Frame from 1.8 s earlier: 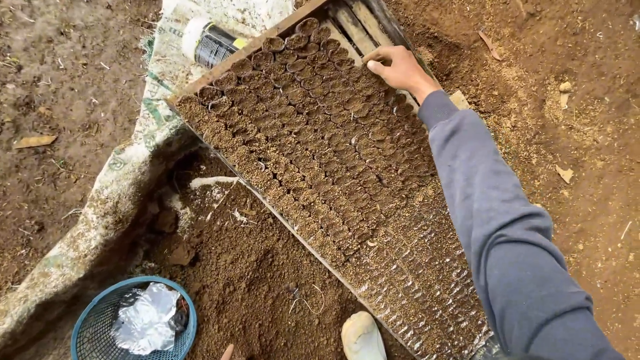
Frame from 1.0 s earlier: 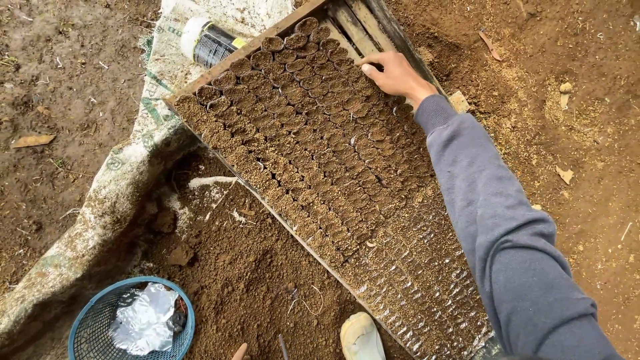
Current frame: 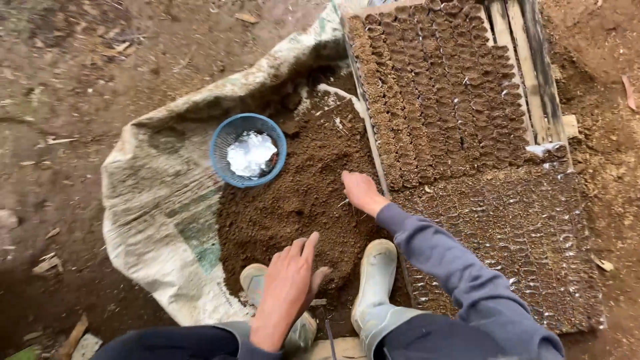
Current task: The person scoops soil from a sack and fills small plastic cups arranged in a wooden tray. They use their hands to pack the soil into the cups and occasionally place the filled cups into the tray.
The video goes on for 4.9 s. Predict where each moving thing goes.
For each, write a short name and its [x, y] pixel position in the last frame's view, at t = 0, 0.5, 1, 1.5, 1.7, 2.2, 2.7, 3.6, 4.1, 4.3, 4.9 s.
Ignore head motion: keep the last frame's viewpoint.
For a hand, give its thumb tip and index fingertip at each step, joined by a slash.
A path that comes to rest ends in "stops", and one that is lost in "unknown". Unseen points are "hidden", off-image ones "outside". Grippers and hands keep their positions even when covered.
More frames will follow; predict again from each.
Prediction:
small clear plastic seedling cup: [332, 215] [318, 209] [321, 257] [301, 268] [296, 266] [318, 269] [314, 273] [312, 264] [302, 266] [298, 267] [306, 261]
left hand: [327, 269]/[315, 232] [286, 234]/[281, 222] [320, 259]/[322, 253] [292, 265]/[297, 262] [288, 265]/[294, 263] [310, 272]/[316, 279] [301, 269]/[306, 267] [297, 268]/[297, 259] [305, 275]/[309, 274] [301, 274]/[305, 273] [299, 276]/[292, 274]
right hand: [353, 185]/[349, 187] [326, 200]/[323, 191] [322, 258]/[319, 253] [293, 259]/[297, 254] [288, 252]/[292, 248] [313, 257]/[314, 258] [314, 274]/[310, 271] [319, 264]/[316, 257] [313, 277]/[311, 270] [309, 281]/[305, 274] [316, 264]/[318, 259]

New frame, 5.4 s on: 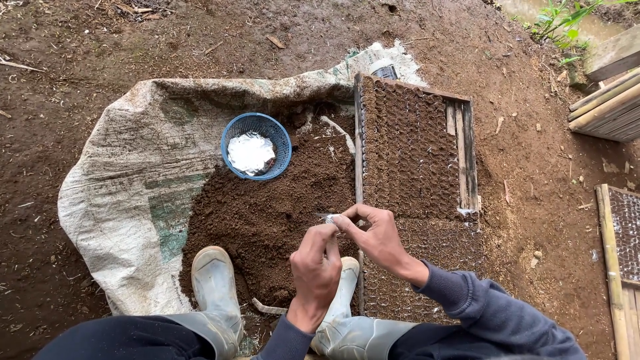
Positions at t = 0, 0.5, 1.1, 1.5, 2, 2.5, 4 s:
small clear plastic seedling cup: [329, 219] [320, 218] [315, 223] [278, 216] [279, 209] [288, 214] [285, 213]
left hand: [333, 234]/[337, 227] [323, 227]/[319, 214] [315, 231]/[313, 220] [283, 219]/[271, 210] [285, 215]/[272, 206] [295, 220]/[283, 209] [290, 219]/[277, 208]
right hand: [334, 220]/[335, 224] [328, 238]/[327, 234] [317, 224]/[318, 225] [287, 192]/[284, 176] [289, 236]/[299, 213] [288, 232]/[295, 222] [318, 190]/[304, 209]

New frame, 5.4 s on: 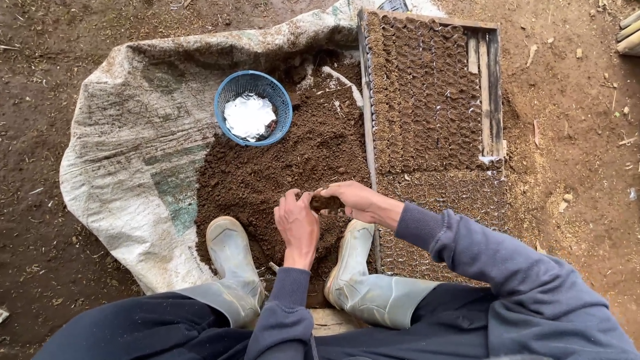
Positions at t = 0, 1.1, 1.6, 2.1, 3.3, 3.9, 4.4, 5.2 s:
small clear plastic seedling cup: [305, 199] [308, 198] [299, 193] [308, 196] [315, 197] [317, 200] [315, 196] [321, 181]
left hand: [303, 205]/[311, 199] [303, 202]/[307, 195] [298, 200]/[296, 187] [305, 200]/[306, 188] [308, 210]/[309, 194] [314, 208]/[315, 195] [313, 207]/[311, 192] [302, 184]/[300, 183]
right hand: [322, 194]/[320, 196] [312, 198]/[313, 200] [295, 186]/[316, 152] [310, 204]/[313, 203] [329, 200]/[318, 194] [321, 201]/[322, 197] [328, 195]/[319, 185] [330, 177]/[330, 172]

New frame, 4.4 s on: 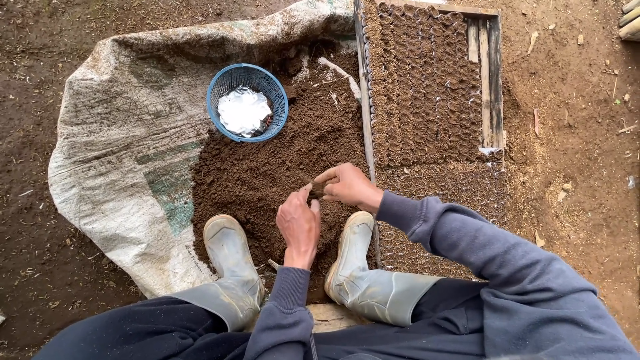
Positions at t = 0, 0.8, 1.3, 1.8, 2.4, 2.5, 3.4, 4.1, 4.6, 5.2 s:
small clear plastic seedling cup: [313, 192] [319, 176] [315, 190] [316, 186] [324, 176] [326, 175] [331, 177] [324, 181] [314, 183] [292, 179]
left hand: [311, 203]/[309, 188] [299, 181]/[297, 179] [294, 180]/[318, 185] [298, 178]/[324, 173] [313, 176]/[313, 164] [313, 176]/[313, 165] [316, 179]/[319, 167] [312, 176]/[317, 165] [304, 175]/[312, 167] [276, 172]/[296, 168]
right hand: [327, 191]/[316, 181] [328, 172]/[327, 167] [337, 189]/[329, 177] [328, 189]/[328, 186] [334, 186]/[334, 180] [340, 172]/[340, 166] [351, 146]/[346, 139] [334, 198]/[336, 193] [322, 180]/[319, 169] [320, 153]/[316, 151]

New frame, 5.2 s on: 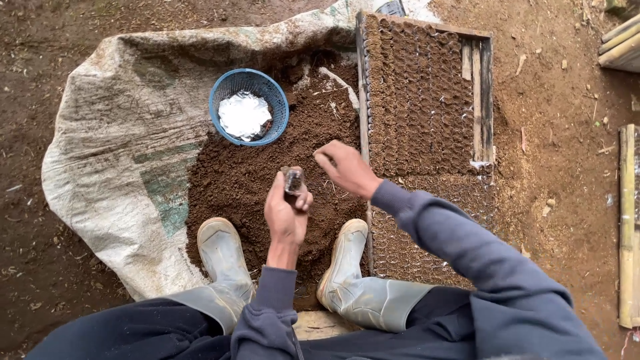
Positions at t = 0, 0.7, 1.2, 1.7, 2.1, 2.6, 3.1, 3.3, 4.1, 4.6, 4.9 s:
small clear plastic seedling cup: [293, 182] [291, 187] [306, 191] [312, 192] [314, 192] [313, 193] [315, 200] [315, 199] [323, 191] [314, 187] [310, 189]
left hand: [277, 174]/[297, 171] [273, 178]/[297, 175] [291, 183]/[310, 183] [297, 181]/[316, 186] [299, 182]/[320, 184] [300, 181]/[319, 188] [305, 181]/[326, 192] [303, 180]/[321, 192] [312, 180]/[330, 182] [299, 178]/[320, 190] [295, 177]/[317, 183]
right hand: [320, 158]/[316, 156] [293, 199]/[294, 185] [333, 183]/[328, 178] [329, 186]/[322, 179] [327, 191]/[320, 184] [333, 188]/[315, 184] [319, 199]/[315, 188] [323, 191]/[318, 191] [330, 179]/[325, 178] [323, 196]/[325, 192] [319, 200]/[322, 195]

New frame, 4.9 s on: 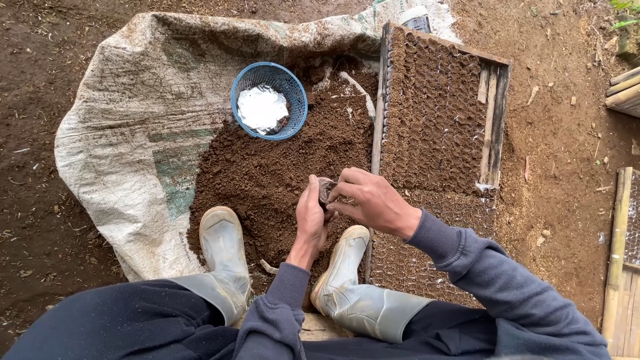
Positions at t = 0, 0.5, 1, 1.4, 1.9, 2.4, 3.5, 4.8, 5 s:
small clear plastic seedling cup: [325, 190] [293, 185] [300, 184] [318, 190] [326, 194] [325, 194] [346, 192] [348, 184] [346, 185]
left hand: [311, 177]/[332, 185] [275, 177]/[300, 178] [282, 174]/[307, 184] [303, 178]/[324, 188] [312, 180]/[332, 191] [312, 179]/[332, 190] [356, 209]/[355, 177] [352, 194]/[348, 179] [354, 193]/[348, 177]
right hand: [333, 203]/[337, 198] [333, 164]/[327, 154] [306, 182]/[300, 173] [346, 185]/[341, 177] [347, 196]/[337, 192] [345, 193]/[334, 189] [365, 197]/[353, 182] [371, 166]/[364, 157] [355, 194]/[353, 185]

